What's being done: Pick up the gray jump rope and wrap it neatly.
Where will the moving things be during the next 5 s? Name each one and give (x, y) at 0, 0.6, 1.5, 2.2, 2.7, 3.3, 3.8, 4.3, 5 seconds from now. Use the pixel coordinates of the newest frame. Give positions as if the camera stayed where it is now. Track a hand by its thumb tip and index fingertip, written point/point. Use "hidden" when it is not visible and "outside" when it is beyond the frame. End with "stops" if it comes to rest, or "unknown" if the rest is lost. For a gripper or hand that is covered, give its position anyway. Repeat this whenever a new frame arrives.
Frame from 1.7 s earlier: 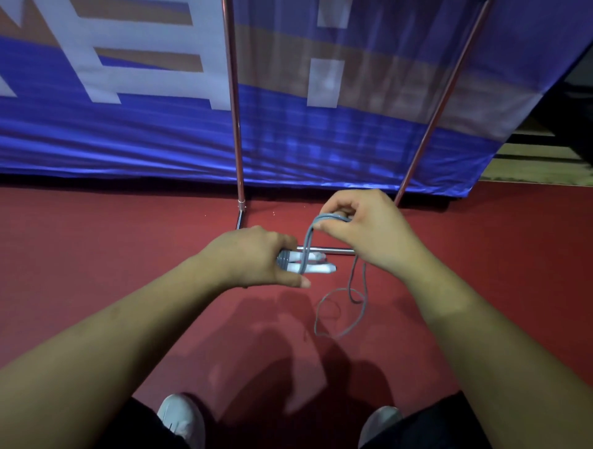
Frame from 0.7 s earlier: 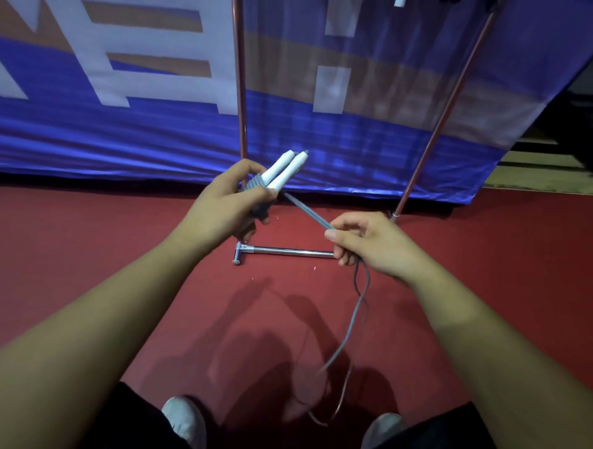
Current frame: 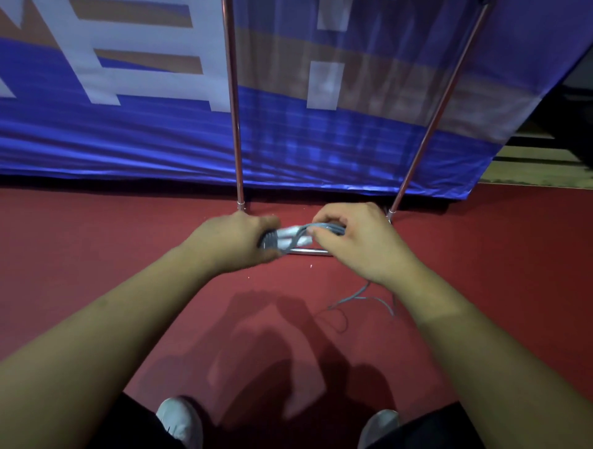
gray jump rope with white handles: (281, 240) (304, 252) (270, 192) (296, 259) (300, 221) (265, 195) (299, 253) (289, 229) (280, 227)
left hand: (285, 250)/(270, 234) (311, 268)/(311, 264) (280, 196)/(274, 196) (314, 276)/(303, 248) (316, 223)/(315, 215) (282, 198)/(275, 195) (322, 263)/(306, 241) (306, 203)/(316, 180) (289, 234)/(276, 219)
right hand: (313, 229)/(311, 235) (331, 220)/(334, 220) (328, 237)/(337, 233) (318, 232)/(319, 239) (332, 220)/(334, 236) (320, 225)/(319, 238) (317, 230)/(323, 236) (327, 221)/(321, 234) (311, 234)/(317, 244)

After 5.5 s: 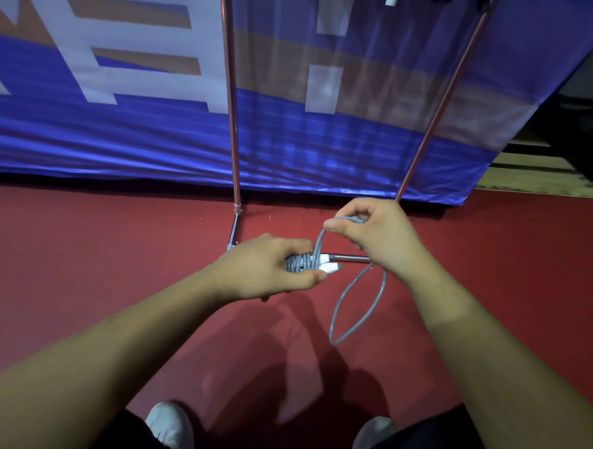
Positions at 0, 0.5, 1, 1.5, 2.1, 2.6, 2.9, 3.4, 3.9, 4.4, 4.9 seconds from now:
gray jump rope with white handles: (300, 263) (275, 215) (261, 206) (290, 254) (265, 228) (257, 221) (265, 218) (299, 257) (297, 249) (286, 246) (277, 239)
left hand: (327, 275)/(306, 270) (292, 215)/(299, 191) (283, 212)/(272, 199) (314, 269)/(290, 244) (280, 184)/(296, 190) (273, 172)/(275, 193) (293, 222)/(275, 212) (329, 264)/(325, 270) (317, 212)/(318, 225) (298, 193)/(313, 208) (280, 183)/(307, 209)
right hand: (324, 223)/(334, 226) (317, 231)/(313, 229) (303, 238)/(298, 246) (303, 247)/(306, 255) (309, 226)/(296, 224) (316, 231)/(311, 236) (307, 245)/(307, 247) (318, 229)/(316, 233) (321, 215)/(339, 225) (341, 202)/(330, 198) (341, 200)/(329, 184)

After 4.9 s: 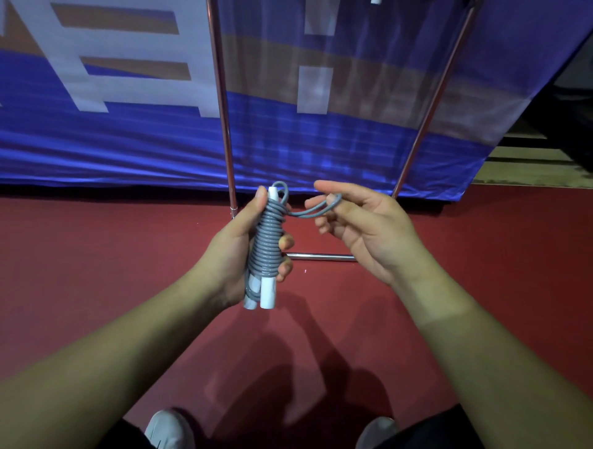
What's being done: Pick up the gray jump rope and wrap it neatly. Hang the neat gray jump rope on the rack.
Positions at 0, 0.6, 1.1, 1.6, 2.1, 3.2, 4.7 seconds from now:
gray jump rope with white handles: (266, 244) (274, 248) (277, 249) (275, 249) (272, 237) (331, 16) outside
left hand: (266, 188)/(295, 213) (281, 194)/(308, 208) (292, 206)/(300, 215) (296, 214)/(304, 215) (298, 205)/(291, 208) outside/(337, 3) outside
right hand: (330, 202)/(317, 186) (316, 204)/(302, 189) (308, 207)/(307, 214) (304, 212)/(305, 215) (311, 190)/(311, 191) outside outside

